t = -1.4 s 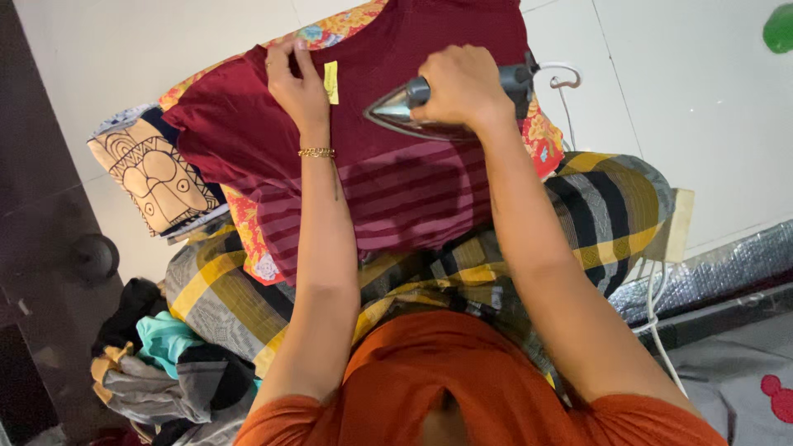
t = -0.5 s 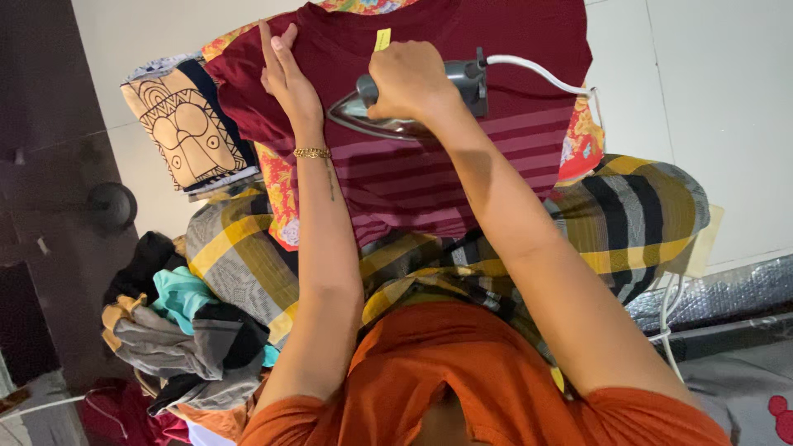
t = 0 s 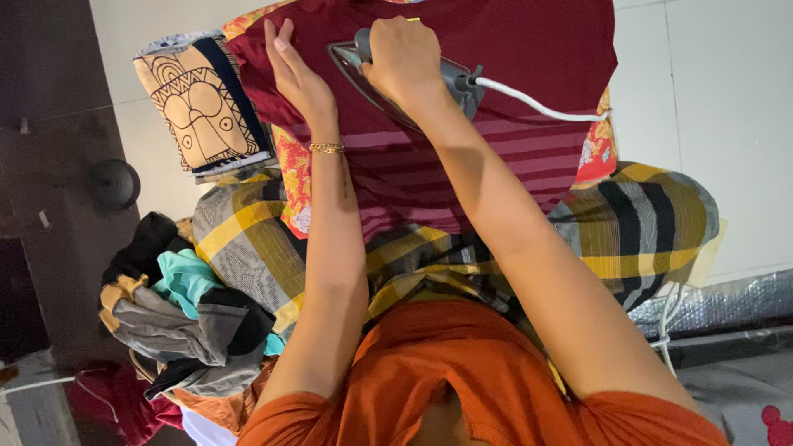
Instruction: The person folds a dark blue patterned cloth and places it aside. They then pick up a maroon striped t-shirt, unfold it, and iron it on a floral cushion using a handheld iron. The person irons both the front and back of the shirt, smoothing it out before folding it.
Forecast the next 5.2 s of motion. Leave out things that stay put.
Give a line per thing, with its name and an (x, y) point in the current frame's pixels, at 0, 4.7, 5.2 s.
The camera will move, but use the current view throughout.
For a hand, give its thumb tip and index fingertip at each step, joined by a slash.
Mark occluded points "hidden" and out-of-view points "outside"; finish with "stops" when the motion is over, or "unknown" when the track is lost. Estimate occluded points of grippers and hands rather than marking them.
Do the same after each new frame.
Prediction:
grey electric iron: (409, 81) (381, 97) (330, 62)
left hand: (278, 43)/(266, 19) (256, 61)/(249, 80) (245, 63)/(242, 87)
right hand: (369, 63)/(384, 47) (355, 114)/(361, 84) (292, 57)/(299, 34)

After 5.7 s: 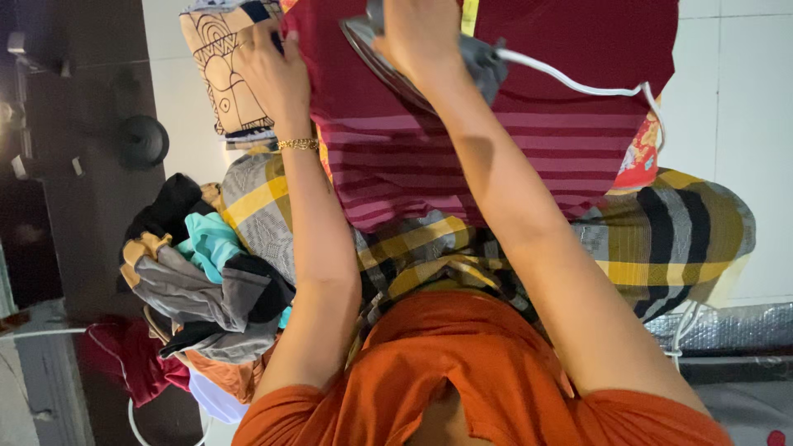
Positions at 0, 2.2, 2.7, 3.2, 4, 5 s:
maroon striped t-shirt: (489, 99) (460, 89) (456, 89) (469, 60) (464, 65) (456, 69)
left hand: (290, 34)/(274, 25) outside (344, 3)/outside outside (441, 26)/outside (329, 55)/(321, 66)

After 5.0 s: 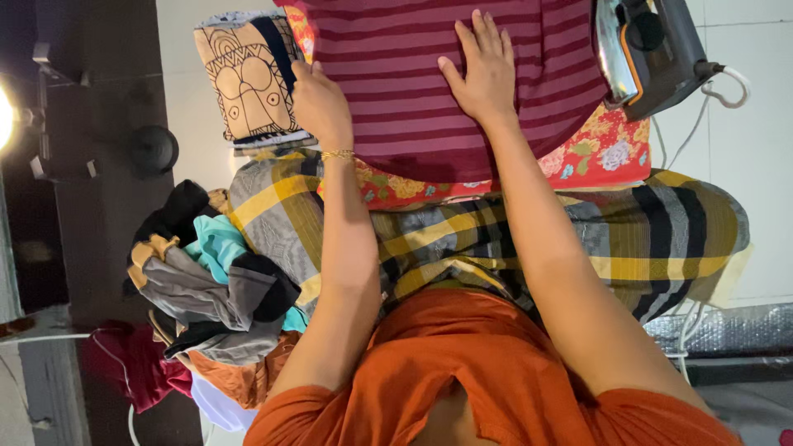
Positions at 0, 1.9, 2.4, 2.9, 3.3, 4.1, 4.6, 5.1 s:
grey electric iron: (650, 52) (640, 28) (455, 25) (459, 45) (448, 97) (402, 79) (373, 67) (381, 120)
left hand: (316, 64)/(309, 74) (402, 34)/(372, 4) (342, 33)/(324, 16) (329, 37)/(327, 17) (285, 45)/(290, 25) (282, 65)/(297, 87) (258, 44)/(267, 58) (259, 28)/(266, 40)
right hand: (442, 60)/(461, 22) outside (423, 11)/outside (422, 48)/(454, 19) (411, 106)/(452, 82) unknown

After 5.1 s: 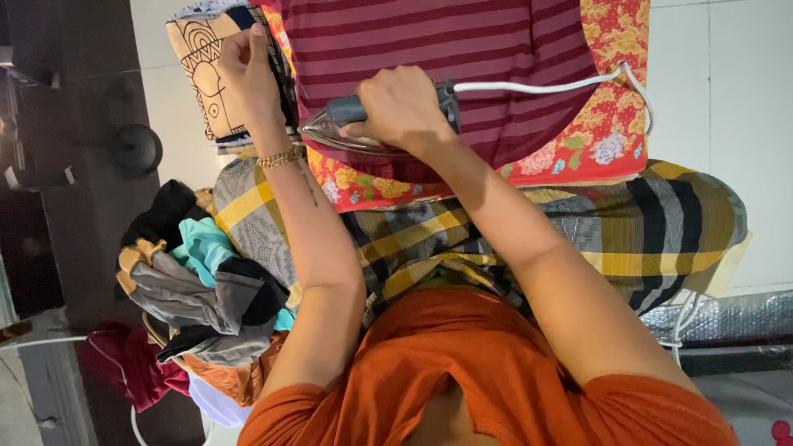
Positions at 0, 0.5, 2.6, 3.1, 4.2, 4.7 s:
maroon striped t-shirt: (434, 62) (434, 62) (434, 62) (435, 70) (417, 56) (412, 55)
grey electric iron: (382, 121) (397, 129) (667, 27) (656, 31) stops
left hand: (255, 28)/(262, 41) (257, 34)/(258, 37) (488, 36)/outside (387, 12)/outside (401, 30)/(379, 26) (442, 117)/(443, 111)
right hand: (344, 134)/(379, 109) (357, 138)/(392, 121) outside (562, 12)/(566, 8) outside (526, 38)/outside

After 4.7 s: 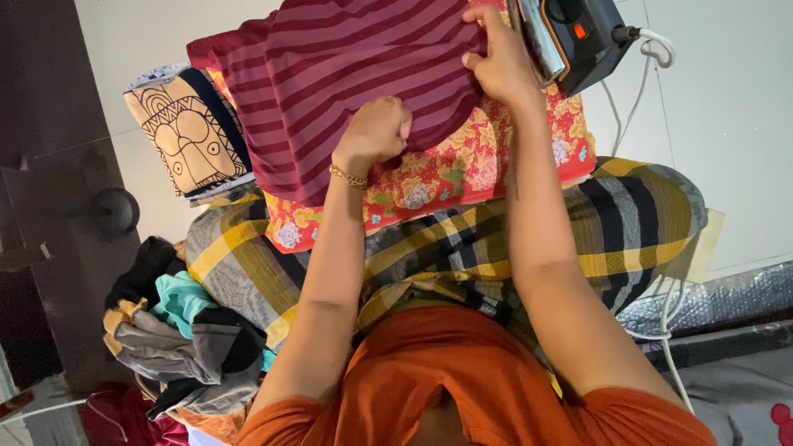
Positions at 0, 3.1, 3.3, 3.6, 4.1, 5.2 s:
grey electric iron: (576, 40) hidden (445, 54) (431, 126) (458, 38) (558, 30)
left hand: (398, 139)/(398, 133) (318, 52)/(291, 26) (312, 46)/(294, 22) (299, 41)/(293, 20) (329, 45)/(301, 25) (347, 47)/(308, 26)

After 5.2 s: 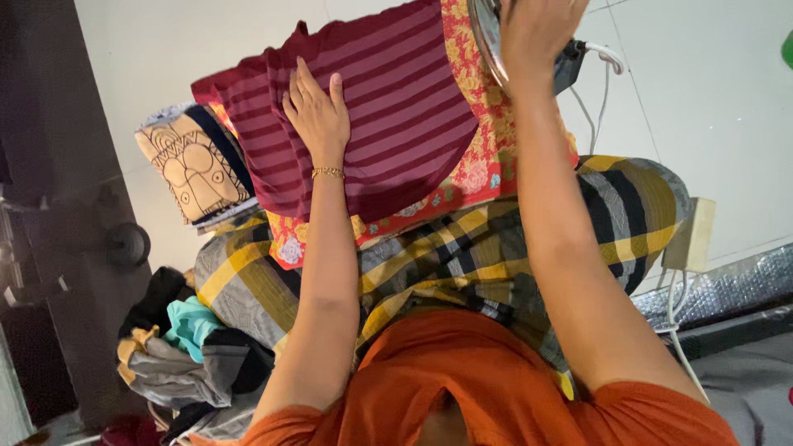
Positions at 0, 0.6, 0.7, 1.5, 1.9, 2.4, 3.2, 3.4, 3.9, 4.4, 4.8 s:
maroon striped t-shirt: (353, 118) (349, 120) (348, 121) (341, 128) (335, 127) (335, 127) (365, 37) (359, 49) (372, 66) (349, 69) (362, 84)
left hand: (336, 76)/(299, 60) (338, 78)/(305, 63) (342, 78)/(315, 58) (365, 64)/(349, 78) (374, 100)/(334, 27) (350, 88)/(338, 80) outside/(275, 11) (253, 37)/(279, 40) (336, 107)/(296, 91) (269, 80)/(253, 64) (281, 112)/(256, 126)
right hand: (497, 11)/outside (421, 73)/(435, 71) (411, 78)/(423, 76) (434, 68)/(445, 62) (401, 141)/(427, 78) (407, 137)/(422, 114) (441, 17)/outside (429, 70)/(419, 73) (430, 85)/(423, 41) (445, 14)/outside (461, 30)/(468, 9)

